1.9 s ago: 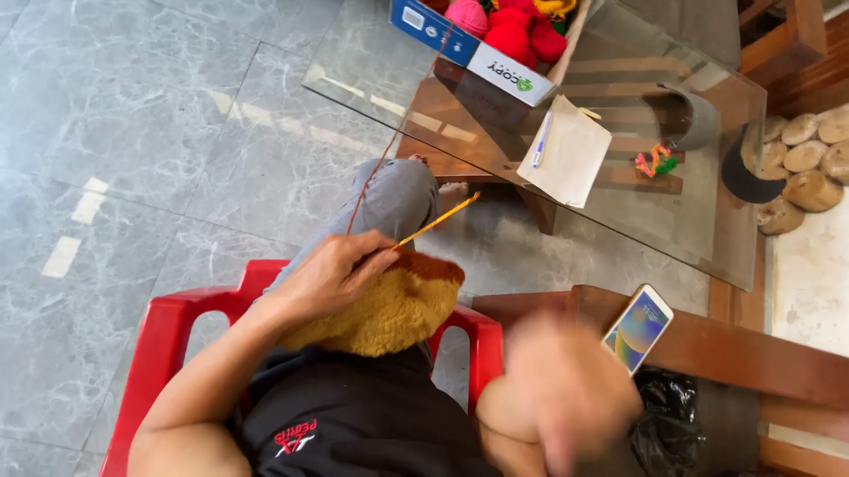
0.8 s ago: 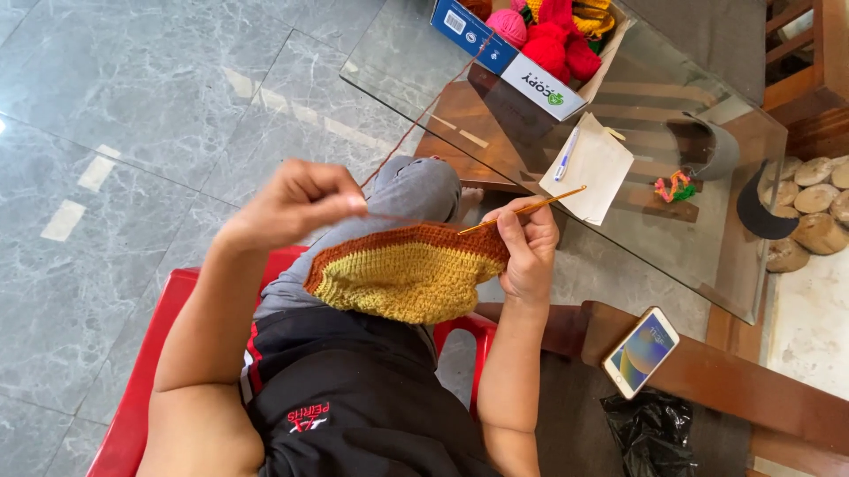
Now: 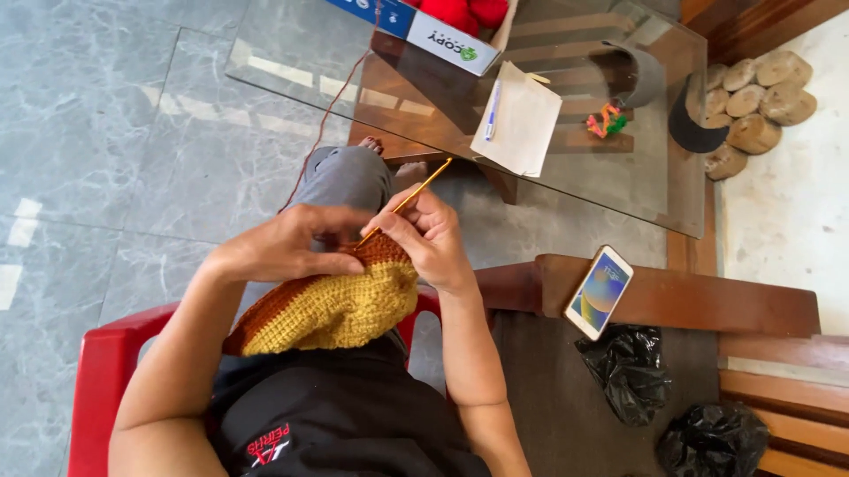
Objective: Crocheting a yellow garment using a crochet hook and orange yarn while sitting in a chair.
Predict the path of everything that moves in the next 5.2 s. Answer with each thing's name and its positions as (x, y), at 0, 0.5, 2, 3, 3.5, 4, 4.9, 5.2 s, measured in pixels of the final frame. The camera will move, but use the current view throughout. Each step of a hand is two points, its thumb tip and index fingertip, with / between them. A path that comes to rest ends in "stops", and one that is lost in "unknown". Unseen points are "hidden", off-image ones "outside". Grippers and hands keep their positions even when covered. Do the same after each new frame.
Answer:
yellow crocheted piece with orange edge: (332, 302) (330, 305) (352, 215) (332, 229) (323, 241) (314, 221) (317, 230) (316, 232)
gold crochet hook: (405, 201) (391, 217) (405, 217) (412, 203) (409, 199) (387, 235) (407, 218) (402, 212)
orange yarn strand: (313, 148) (323, 152) (319, 159) (287, 164) (302, 182) (308, 171) (309, 184) (304, 193)
left hand: (362, 272)/(378, 232) (313, 237)/(343, 220) (328, 226)/(346, 153) (330, 212)/(274, 131) (318, 215)/(336, 189) (364, 240)/(332, 164) (352, 241)/(334, 175) (342, 244)/(336, 190)
right hand: (376, 217)/(380, 212) (362, 237)/(365, 231) (381, 230)/(384, 223) (391, 208)/(398, 204) (384, 202)/(390, 201) (363, 222)/(367, 219) (389, 213)/(388, 208) (397, 210)/(394, 210)

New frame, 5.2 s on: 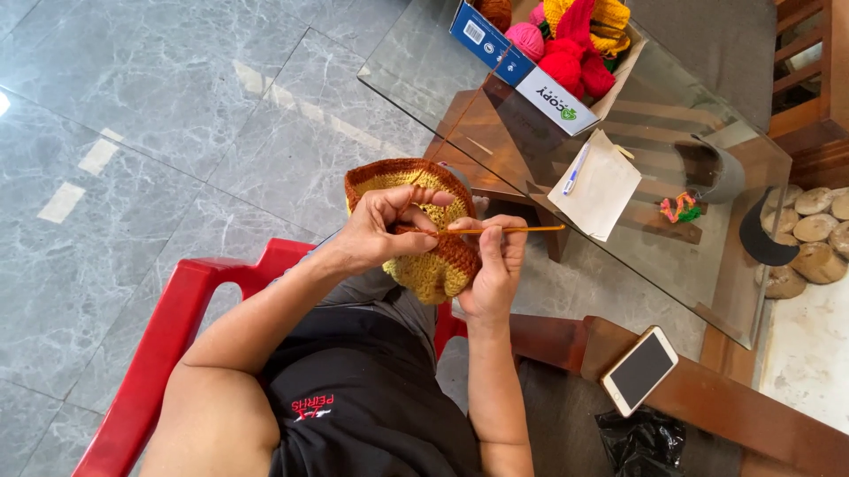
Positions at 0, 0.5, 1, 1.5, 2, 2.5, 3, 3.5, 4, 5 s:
gold crochet hook: (499, 229) (505, 251) (467, 249) (515, 240) (509, 232) (500, 231) (506, 230) (515, 228) (469, 273) (497, 240)
orange yarn strand: (421, 188) (418, 190) (420, 188) (417, 186) (410, 166) (403, 161) (421, 185) (431, 188) (422, 175) (447, 162)
left hand: (439, 242)/(448, 193) (435, 240)/(447, 196) (443, 231)/(444, 193) (438, 240)/(444, 200) (441, 239)/(436, 150) (435, 228)/(419, 140) (425, 207)/(439, 209) (442, 255)/(457, 192) (447, 238)/(445, 170) (450, 243)/(456, 209)
right hand: (497, 226)/(490, 226) (482, 239)/(483, 238) (453, 241)/(451, 236) (510, 238)/(503, 238) (507, 229)/(497, 228) (493, 228)/(485, 225) (506, 228)/(496, 226) (512, 227)/(502, 227) (455, 237)/(456, 234) (478, 236)/(481, 233)

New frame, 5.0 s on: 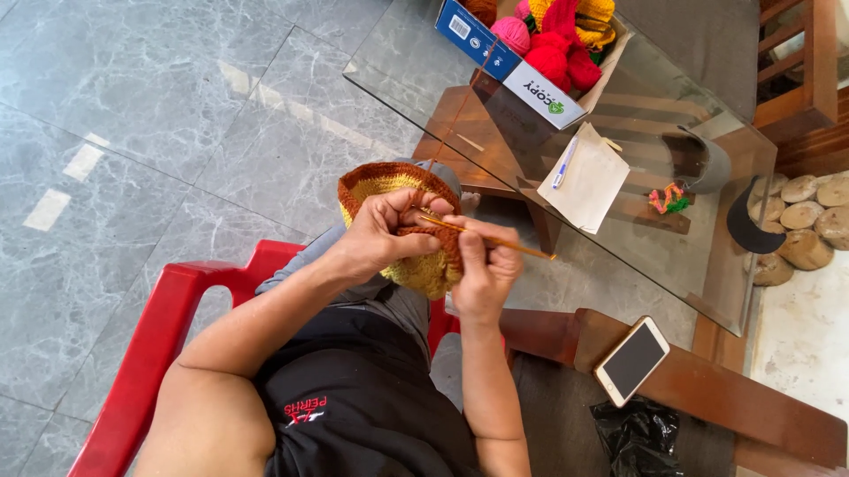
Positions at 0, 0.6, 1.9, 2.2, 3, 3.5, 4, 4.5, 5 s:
yellow crocheted piece with orange edge: (405, 225) (431, 236) (406, 228) (409, 225) (409, 237) (416, 234) (427, 247) (407, 228) (411, 239)
gold crochet hook: (487, 236) (501, 242) (516, 262) (509, 250) (519, 254) (516, 232) (525, 234) (486, 234) (525, 245)
orange yarn strand: (435, 159) (410, 173) (419, 170) (425, 171) (424, 181) (433, 183) (441, 177) (438, 178) (434, 177)
left hand: (440, 240)/(445, 206) (408, 214)/(423, 197) (445, 233)/(448, 150) (452, 236)/(452, 162) (429, 235)/(449, 185) (449, 230)/(457, 179) (445, 261)/(474, 184) (458, 253)/(456, 167) (448, 243)/(461, 187)
right hand: (468, 233)/(471, 229) (483, 243)/(483, 242) (505, 258)/(498, 249) (503, 246)/(496, 241) (512, 253)/(505, 247) (518, 233)/(510, 231) (532, 235)/(519, 232) (482, 238)/(486, 235) (515, 242)/(511, 240)

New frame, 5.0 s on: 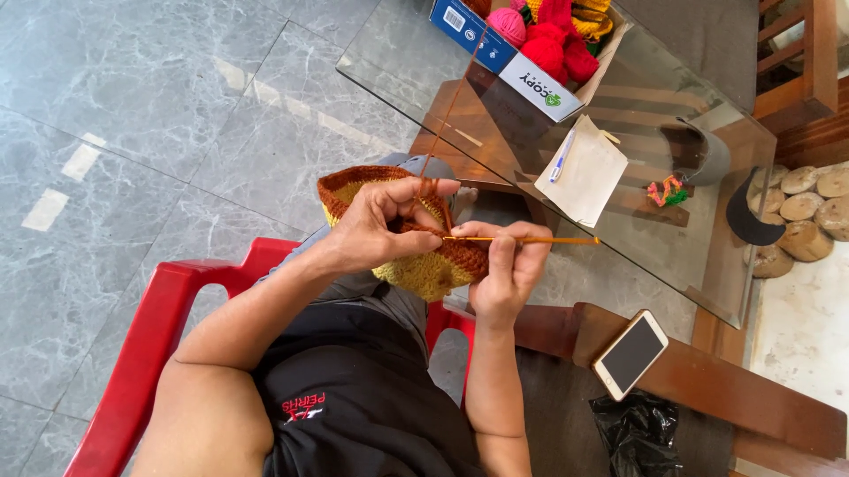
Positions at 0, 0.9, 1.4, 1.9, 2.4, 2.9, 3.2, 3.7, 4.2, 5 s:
gold crochet hook: (520, 240) (501, 275) (489, 236) (500, 237) (472, 242) (519, 251) (488, 244) (462, 235) (506, 267) (512, 246)
left hand: (442, 240)/(455, 182) (432, 234)/(442, 195) (437, 240)/(446, 206) (412, 231)/(434, 219) (453, 233)/(449, 149) (430, 236)/(446, 183) (441, 233)/(451, 176) (451, 227)/(443, 160) (427, 234)/(439, 188) (433, 243)/(439, 212)
right hand: (510, 238)/(506, 235) (482, 265)/(484, 261) (476, 232)/(475, 231) (493, 237)/(491, 237) (460, 232)/(465, 229) (509, 251)/(506, 249) (475, 238)/(479, 236) (456, 233)/(457, 223) (499, 266)/(495, 256) (518, 248)/(510, 244)

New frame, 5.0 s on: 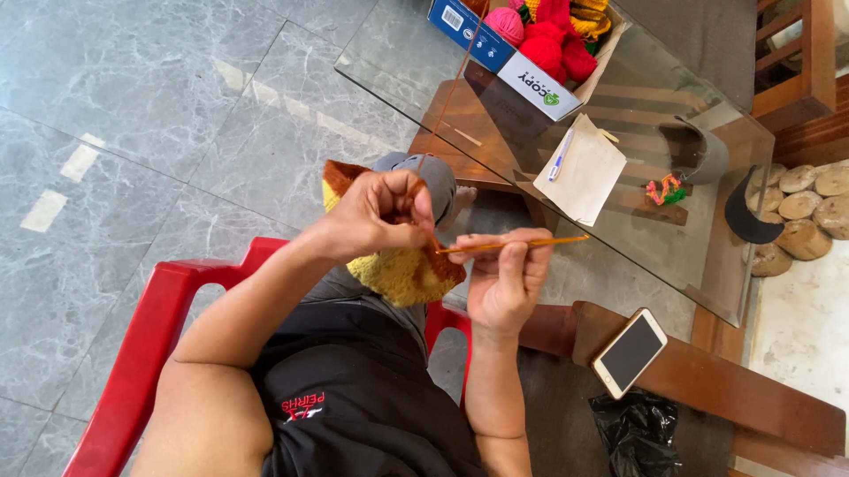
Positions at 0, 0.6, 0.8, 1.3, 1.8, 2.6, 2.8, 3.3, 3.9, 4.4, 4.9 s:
gold crochet hook: (512, 244) (501, 226) (493, 225) (508, 247) (502, 231) (452, 246) (476, 253) (482, 236) (506, 233) (468, 227) (509, 256)
orange yarn strand: (418, 175) (408, 166) (390, 163) (417, 163) (419, 170) (411, 170) (404, 161) (421, 174) (421, 151) (405, 145) (408, 142)
left hand: (433, 242)/(439, 210) (421, 197)/(424, 173) (396, 191)/(395, 209) (436, 238)/(444, 160) (435, 238)/(438, 171) (439, 229)/(437, 172) (430, 224)/(429, 171) (444, 233)/(445, 193) (424, 240)/(447, 166) (458, 221)/(414, 116) (428, 230)/(424, 132)
right hand: (518, 246)/(510, 242) (513, 225)/(500, 225) (503, 225)/(491, 227) (490, 238)/(495, 236) (499, 232)/(497, 228) (446, 236)/(441, 231) (463, 247)/(456, 242) (477, 232)/(473, 229) (508, 234)/(499, 231) (461, 226)/(462, 227) (501, 254)/(501, 252)

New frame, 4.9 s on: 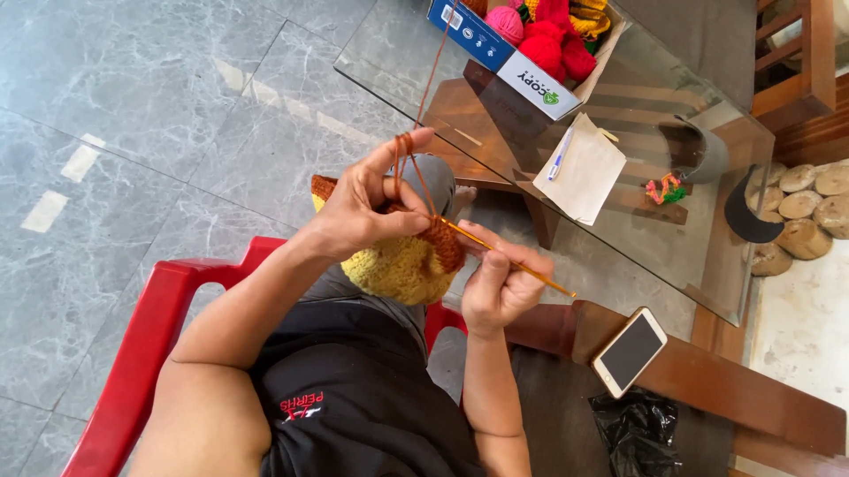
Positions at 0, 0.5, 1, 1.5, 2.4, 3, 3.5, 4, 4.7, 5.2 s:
gold crochet hook: (507, 256) (466, 239) (495, 268) (502, 257) (491, 228) (498, 235) (505, 235) (514, 248) (505, 270) (485, 229)
orange yarn strand: (406, 142) (417, 161) (409, 156) (415, 167) (415, 157) (416, 167) (412, 170) (411, 170) (411, 178) (419, 178)
left hand: (427, 229)/(422, 132) (452, 242)/(440, 149) (419, 226)/(438, 149) (418, 239)/(449, 169) (448, 235)/(438, 146) (445, 237)/(444, 161) (442, 236)/(449, 171) (434, 230)/(446, 177) (428, 233)/(439, 190) (442, 238)/(450, 195)
right hand: (499, 253)/(500, 251) (460, 238)/(459, 237) (485, 263)/(482, 261) (495, 260)/(495, 256) (490, 229)/(492, 230) (491, 232)/(493, 232) (509, 236)/(506, 235) (513, 240)/(509, 246) (500, 262)/(492, 269) (491, 226)/(487, 225)

